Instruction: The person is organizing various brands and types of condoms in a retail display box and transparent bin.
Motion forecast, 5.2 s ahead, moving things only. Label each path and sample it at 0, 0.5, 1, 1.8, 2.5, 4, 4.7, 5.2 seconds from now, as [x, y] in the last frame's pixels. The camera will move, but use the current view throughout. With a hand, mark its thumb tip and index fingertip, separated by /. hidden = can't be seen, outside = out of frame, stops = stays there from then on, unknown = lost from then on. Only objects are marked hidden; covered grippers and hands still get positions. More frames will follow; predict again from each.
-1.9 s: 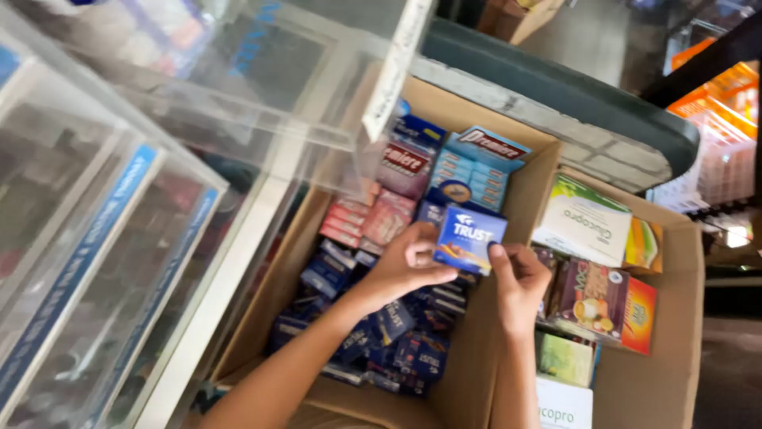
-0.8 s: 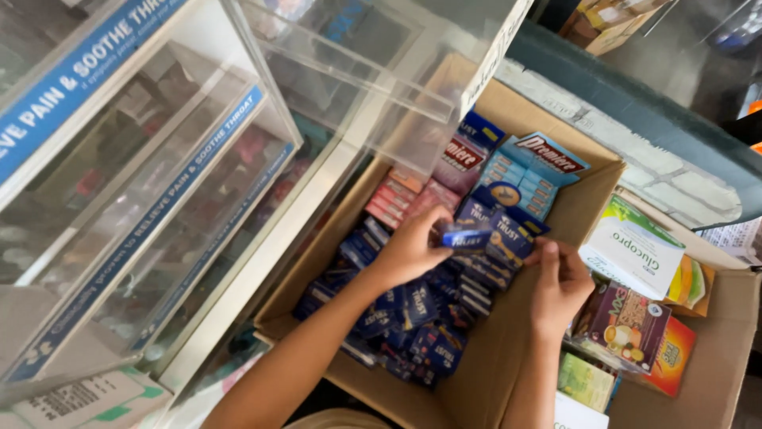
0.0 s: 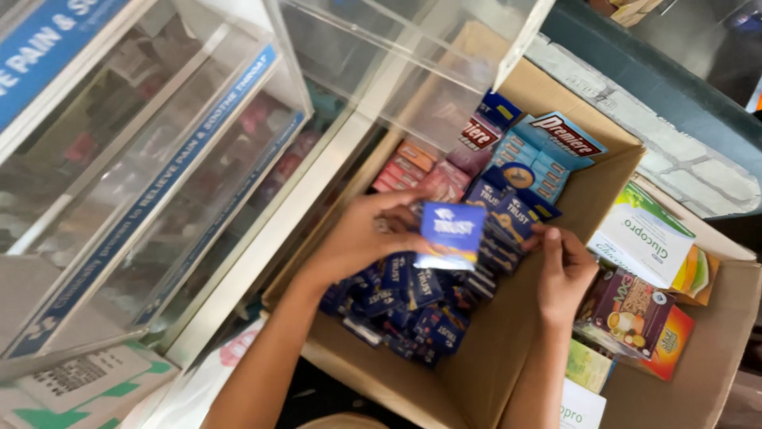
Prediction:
blue Trust condom packs: [451, 236] [368, 247] [373, 243] [375, 239] [374, 235] [470, 263] [537, 96] outside
left hand: [424, 250]/[434, 200] [350, 246]/[348, 204] [354, 238]/[361, 206] [362, 243]/[364, 202] [361, 237]/[363, 199] [483, 272]/[492, 227] [442, 174]/[447, 160] [465, 123]/[459, 81]
right hand: [552, 230]/[537, 228] [487, 244]/[489, 232] [441, 307]/[427, 287] [476, 295]/[470, 280] [436, 254]/[429, 219] [480, 295]/[477, 218] [525, 130]/[570, 50] [528, 35]/outside

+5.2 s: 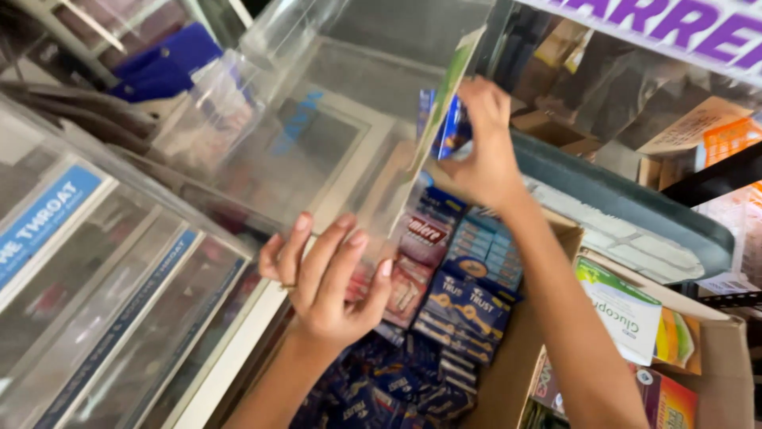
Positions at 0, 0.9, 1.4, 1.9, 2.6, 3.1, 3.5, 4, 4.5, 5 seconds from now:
blue Trust condom packs: [438, 124] [369, 76] [356, 100] [362, 111] [361, 102] [307, 68] [306, 42] stops
left hand: [382, 260]/[360, 236] [364, 239]/[336, 208] [358, 233]/[330, 199] [364, 241]/[338, 207] [359, 234]/[333, 199] [363, 230]/[348, 201] [353, 237]/[334, 212] [353, 243]/[320, 221] [355, 244]/[326, 213] [353, 247]/[324, 219]
right hand: [441, 154]/[451, 87] [382, 111]/[368, 56] [360, 147]/[348, 73] [380, 160]/[367, 85] [379, 133]/[385, 82] [327, 78]/[328, 64] [306, 63]/[327, 33] [294, 76]/[309, 23] [302, 83]/[322, 36] [299, 74]/[331, 44]

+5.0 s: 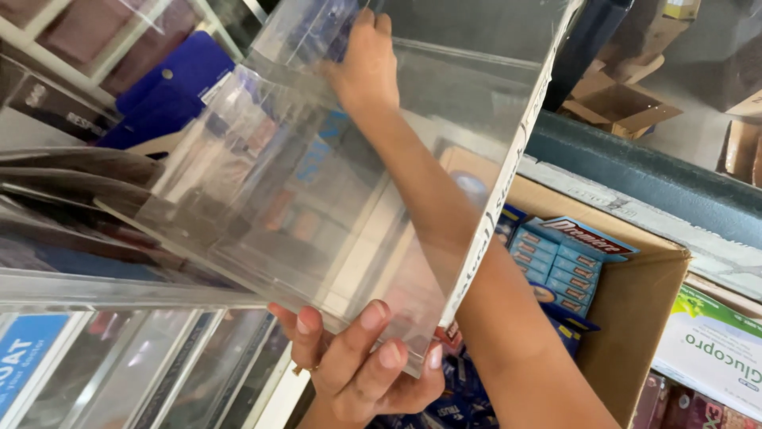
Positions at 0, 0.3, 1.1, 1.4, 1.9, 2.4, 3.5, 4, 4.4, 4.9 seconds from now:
blue Trust condom packs: hidden hidden hidden hidden hidden hidden [385, 374] outside outside outside
left hand: [425, 348]/[398, 343] [428, 343]/[402, 338] [436, 353]/[420, 336] [452, 356]/[433, 335] [443, 391]/[394, 365] [384, 424]/[389, 402] outside/[322, 419] outside/[296, 397] outside/[339, 410] outside/[298, 420]
right hand: [319, 65]/[360, 24] [321, 56]/[350, 18] [352, 77]/[361, 22] [416, 176]/[422, 112] [483, 367]/[480, 346] [460, 368]/[467, 348] [396, 363]/[386, 329] [472, 395]/[447, 379] [435, 419]/[418, 393] outside/[412, 383]

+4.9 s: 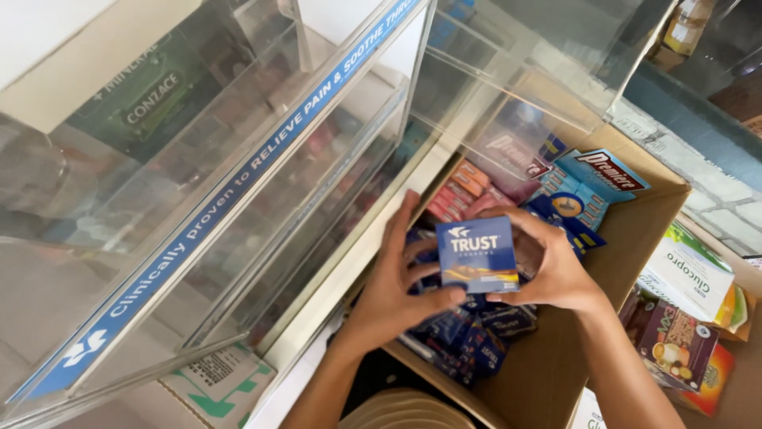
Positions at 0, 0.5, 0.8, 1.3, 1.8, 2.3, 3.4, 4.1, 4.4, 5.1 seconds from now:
blue Trust condom packs: [476, 254] [485, 247] [506, 255] [644, 178] [615, 53] outside outside outside outside outside
left hand: [457, 290]/[416, 196] [485, 300]/[461, 213] [508, 306]/[491, 212] [579, 255]/[574, 167] [562, 184]/[542, 120] [558, 186]/[538, 131] [551, 176]/[533, 125] stops
right hand: [493, 301]/[484, 215] [533, 315]/[520, 192] [517, 303]/[528, 215] [619, 215]/[691, 149] [586, 79]/[670, 42] [540, 20]/outside [491, 28]/outside outside outside [485, 35]/[476, 9]

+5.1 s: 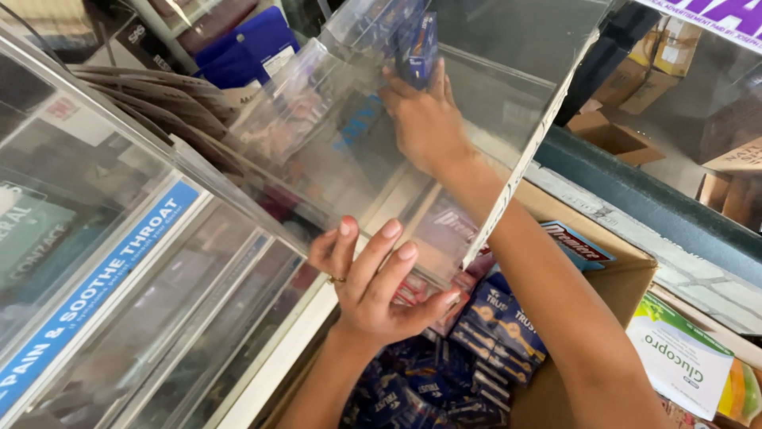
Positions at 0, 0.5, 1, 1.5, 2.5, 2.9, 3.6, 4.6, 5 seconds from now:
blue Trust condom packs: [417, 50] [417, 35] [416, 34] [423, 42] stops
blue Trust condom packs: hidden hidden hidden hidden hidden [392, 338] [394, 348] [429, 375] [414, 357]
left hand: [452, 290]/[409, 246] [450, 290]/[408, 248] [449, 288]/[409, 249] [455, 289]/[409, 246] [396, 342]/[391, 339] [379, 340]/[386, 319] [385, 343]/[375, 301] [411, 410]/[413, 329] [406, 385]/[398, 309]
right hand: [400, 112]/[386, 87] [419, 94]/[393, 69] [418, 100]/[402, 70] [412, 95]/[394, 62] [391, 347]/[390, 334] [410, 316]/[406, 303] [394, 362]/[387, 333] [432, 354]/[439, 309] [441, 370]/[433, 321]

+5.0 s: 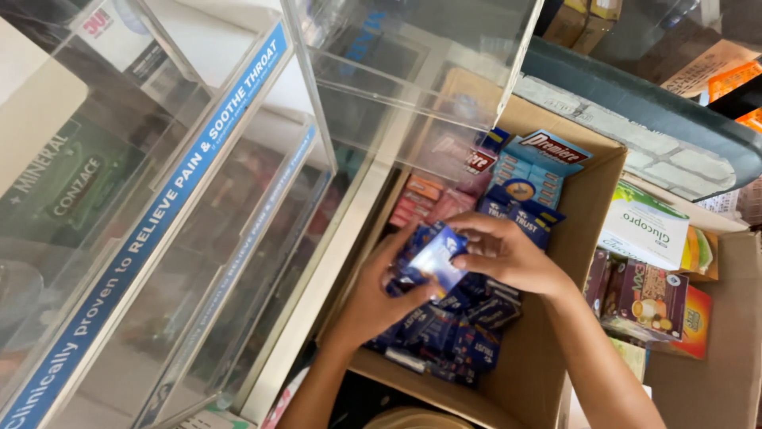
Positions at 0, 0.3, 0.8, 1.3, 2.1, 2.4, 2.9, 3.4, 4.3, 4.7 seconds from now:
blue Trust condom packs: [433, 260] [450, 276] [447, 262] [435, 246] [453, 233] [469, 242] [502, 238] [534, 197] [482, 13] outside
left hand: [431, 283]/[411, 222] [449, 320]/[435, 230] [439, 312]/[418, 217] [431, 298]/[400, 212] [480, 280]/[417, 204] [489, 282]/[434, 205] [503, 293]/[465, 201] [540, 255]/[492, 164] [480, 161]/[456, 110] [479, 159]/[450, 116]
right hand: [459, 266]/[444, 227] [457, 271]/[437, 241] [460, 247]/[443, 230] [461, 278]/[446, 207] [474, 265]/[486, 215] [502, 267]/[492, 214] [529, 280]/[522, 198] [538, 241]/[546, 144] [471, 47]/outside [421, 16]/outside

